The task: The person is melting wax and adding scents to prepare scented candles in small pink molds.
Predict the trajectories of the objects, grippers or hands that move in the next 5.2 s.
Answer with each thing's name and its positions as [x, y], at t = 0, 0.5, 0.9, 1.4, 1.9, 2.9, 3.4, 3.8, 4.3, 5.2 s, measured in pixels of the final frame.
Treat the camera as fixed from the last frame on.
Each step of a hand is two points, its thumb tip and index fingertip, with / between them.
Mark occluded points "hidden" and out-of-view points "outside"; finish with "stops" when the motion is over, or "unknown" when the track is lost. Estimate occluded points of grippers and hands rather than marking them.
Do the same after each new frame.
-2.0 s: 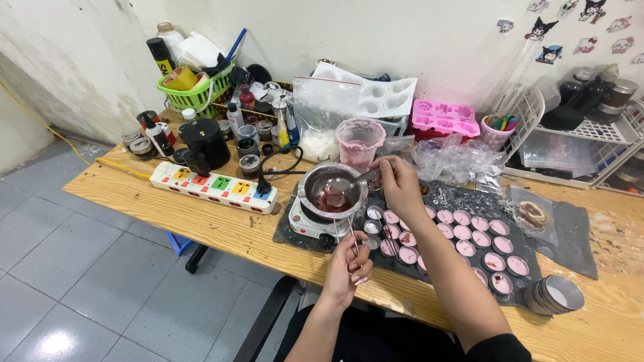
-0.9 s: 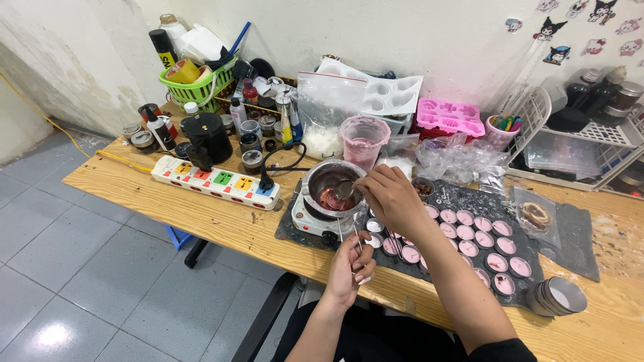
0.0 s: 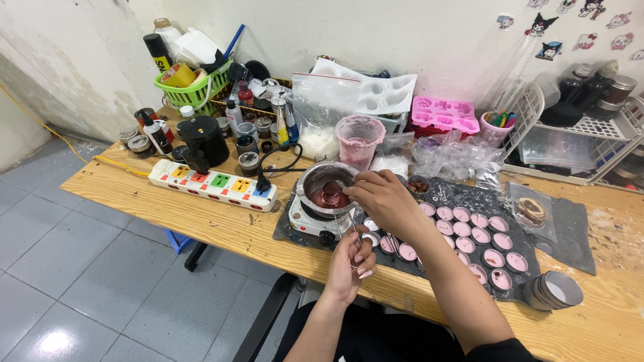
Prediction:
metal spoon: [340, 187] [342, 184] [347, 187] [344, 189] [351, 195] [359, 182] [347, 196] [344, 199] [351, 193] [341, 192]
right hand: [360, 204]/[348, 190] [363, 202]/[351, 190] [360, 200]/[356, 191] [359, 205]/[353, 196] [364, 203]/[360, 196] [374, 198]/[368, 190] [358, 207]/[354, 199] [357, 215]/[352, 204] [365, 201]/[359, 195] [357, 205]/[353, 198]

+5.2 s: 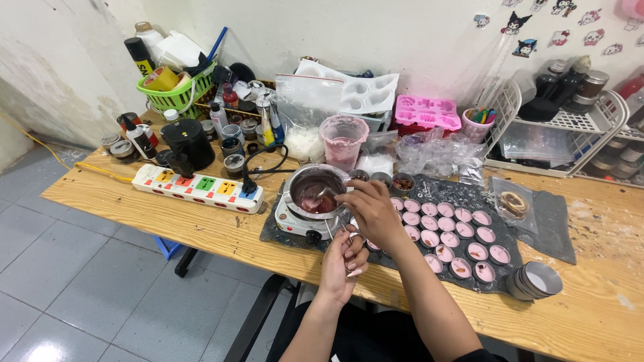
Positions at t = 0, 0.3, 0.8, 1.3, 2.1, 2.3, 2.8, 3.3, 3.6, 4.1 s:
right hand: [344, 205]/[340, 198] [352, 199]/[347, 194] [347, 204]/[340, 196] [353, 200]/[348, 196] [347, 216]/[337, 199] [346, 217]/[332, 201] [338, 195]/[329, 190] [363, 210]/[354, 204] [351, 211]/[340, 201] [365, 222]/[346, 212]

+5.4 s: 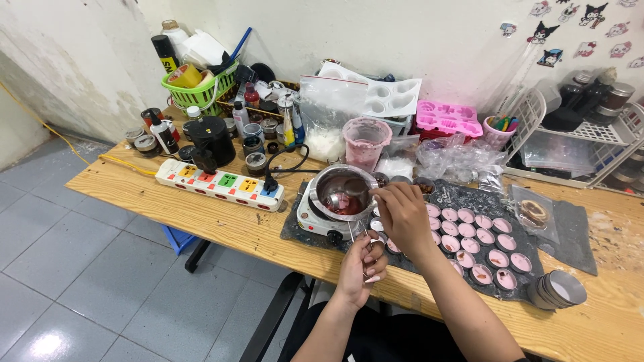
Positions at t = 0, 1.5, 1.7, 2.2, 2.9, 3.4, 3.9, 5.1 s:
metal spoon: [366, 190] [366, 200] [368, 205] [366, 202] [362, 208] [362, 209] [361, 212] [370, 204]
right hand: [378, 199]/[374, 190] [376, 203]/[375, 199] [383, 193]/[376, 197] [392, 201]/[382, 200] [384, 234]/[378, 225] [386, 239]/[378, 228] [385, 253]/[375, 236] [403, 201]/[392, 200]

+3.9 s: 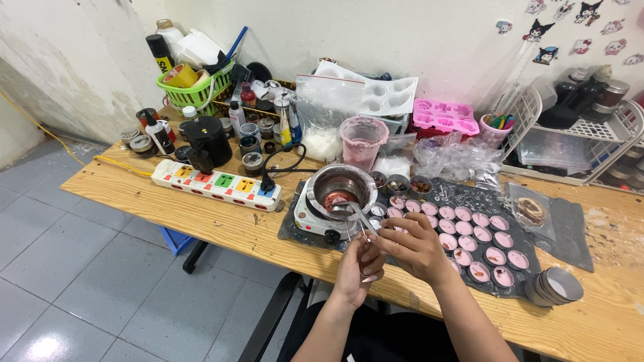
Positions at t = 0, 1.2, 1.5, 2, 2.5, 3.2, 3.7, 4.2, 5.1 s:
metal spoon: [357, 211] [367, 203] [378, 197] [486, 181] [487, 188] [404, 193] [407, 193] [411, 191] [356, 193]
right hand: [382, 252]/[372, 235] [400, 200]/[389, 199] [414, 188]/[400, 190] [526, 180]/[510, 180] [527, 189]/[512, 189] [413, 201]/[411, 195] [418, 199]/[415, 193] [425, 198]/[420, 191] [370, 209]/[365, 199]

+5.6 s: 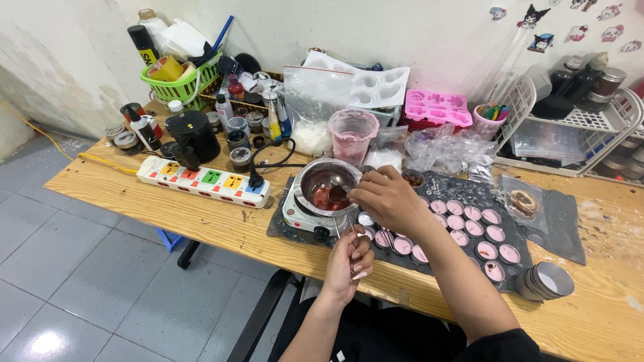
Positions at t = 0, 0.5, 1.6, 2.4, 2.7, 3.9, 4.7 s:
right hand: [354, 202]/[351, 195] [356, 192]/[355, 185] [357, 200]/[348, 192] [355, 190]/[355, 185] [357, 199]/[350, 189] [356, 174]/[357, 172] [354, 184]/[354, 178]

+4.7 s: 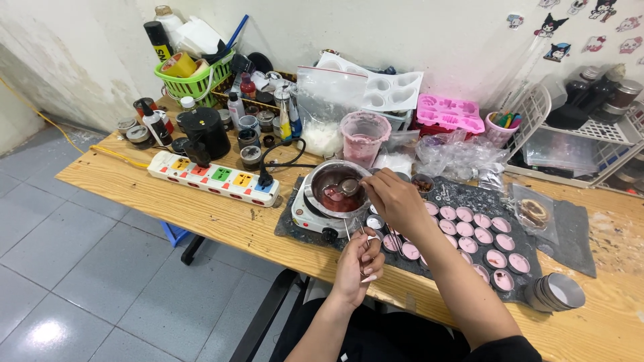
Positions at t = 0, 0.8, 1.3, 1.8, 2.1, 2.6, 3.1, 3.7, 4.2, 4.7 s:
right hand: [366, 188]/[366, 182] [360, 193]/[360, 184] [365, 189]/[369, 188] [364, 199]/[361, 191] [364, 189]/[364, 184] [366, 200]/[360, 191] [362, 193]/[365, 190] [364, 189]/[369, 187] [368, 187]/[369, 182] [360, 200]/[358, 191]

